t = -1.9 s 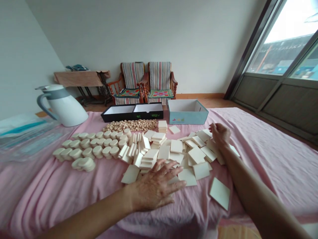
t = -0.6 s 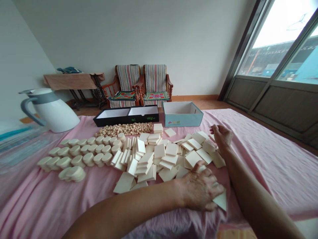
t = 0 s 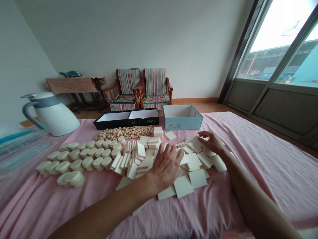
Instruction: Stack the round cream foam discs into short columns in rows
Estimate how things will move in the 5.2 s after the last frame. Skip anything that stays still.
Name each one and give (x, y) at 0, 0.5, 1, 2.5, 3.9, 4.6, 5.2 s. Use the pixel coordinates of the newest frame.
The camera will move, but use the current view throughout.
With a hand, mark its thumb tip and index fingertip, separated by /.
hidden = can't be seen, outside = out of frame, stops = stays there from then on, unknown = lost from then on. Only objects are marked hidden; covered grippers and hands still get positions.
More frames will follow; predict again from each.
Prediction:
square cream foam tile: (198, 142) (197, 143) (175, 145) (169, 134) (168, 134) hidden hidden
square cream foam tile: hidden hidden hidden hidden (176, 137) (167, 132) (166, 134)
left hand: (181, 165)/(183, 153) (164, 180)/(170, 168) (150, 178)/(158, 171) (139, 169)/(143, 159) stops
right hand: (199, 138)/(198, 135) (197, 140)/(198, 139) (176, 141)/(174, 140) (168, 140)/(166, 133) (182, 140)/(177, 134) (168, 138)/(167, 131) (170, 138)/(167, 131)

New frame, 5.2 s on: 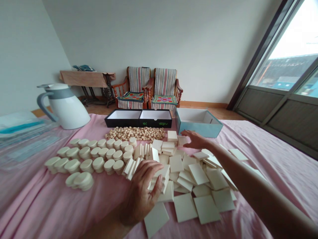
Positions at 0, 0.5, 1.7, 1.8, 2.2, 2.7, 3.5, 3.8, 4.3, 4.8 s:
square cream foam tile: hidden (202, 154) (214, 158) (215, 159) (203, 146) (183, 139) (183, 139) hidden hidden hidden
square cream foam tile: hidden hidden hidden hidden hidden (196, 151) (192, 136) (183, 137) stops
right hand: (186, 145)/(182, 136) (206, 162)/(195, 154) (226, 165)/(205, 155) (227, 167)/(205, 155) (205, 146)/(199, 144) (185, 134)/(183, 134) (191, 141)/(189, 133) (183, 142)/(180, 133) (185, 147)/(180, 133) (181, 140)/(177, 129)

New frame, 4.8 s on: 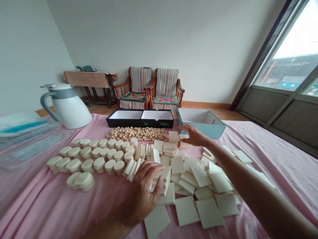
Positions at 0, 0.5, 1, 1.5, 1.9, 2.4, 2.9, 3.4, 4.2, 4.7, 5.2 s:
square cream foam tile: (184, 135) (185, 129) (193, 143) (194, 145) hidden hidden hidden hidden hidden hidden hidden
square cream foam tile: hidden hidden hidden (207, 147) (195, 143) (194, 144) (194, 144) hidden hidden hidden hidden
square cream foam tile: hidden hidden hidden hidden hidden (218, 150) (218, 148) (195, 142) stops
right hand: (182, 141)/(178, 129) (184, 135)/(182, 124) (198, 146)/(192, 137) (207, 151)/(209, 148) (196, 147)/(190, 137) (217, 147)/(220, 146) (219, 148)/(219, 146) (195, 138)/(198, 138) (221, 151)/(219, 149) (222, 151)/(224, 148) (213, 149)/(217, 147)

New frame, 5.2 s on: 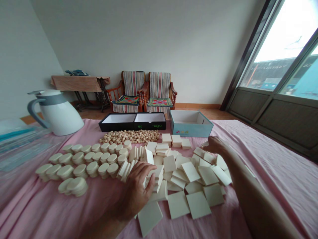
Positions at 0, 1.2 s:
left hand: (152, 174)/(157, 170) (148, 170)/(153, 165)
right hand: (202, 147)/(206, 145) (196, 182)/(183, 160)

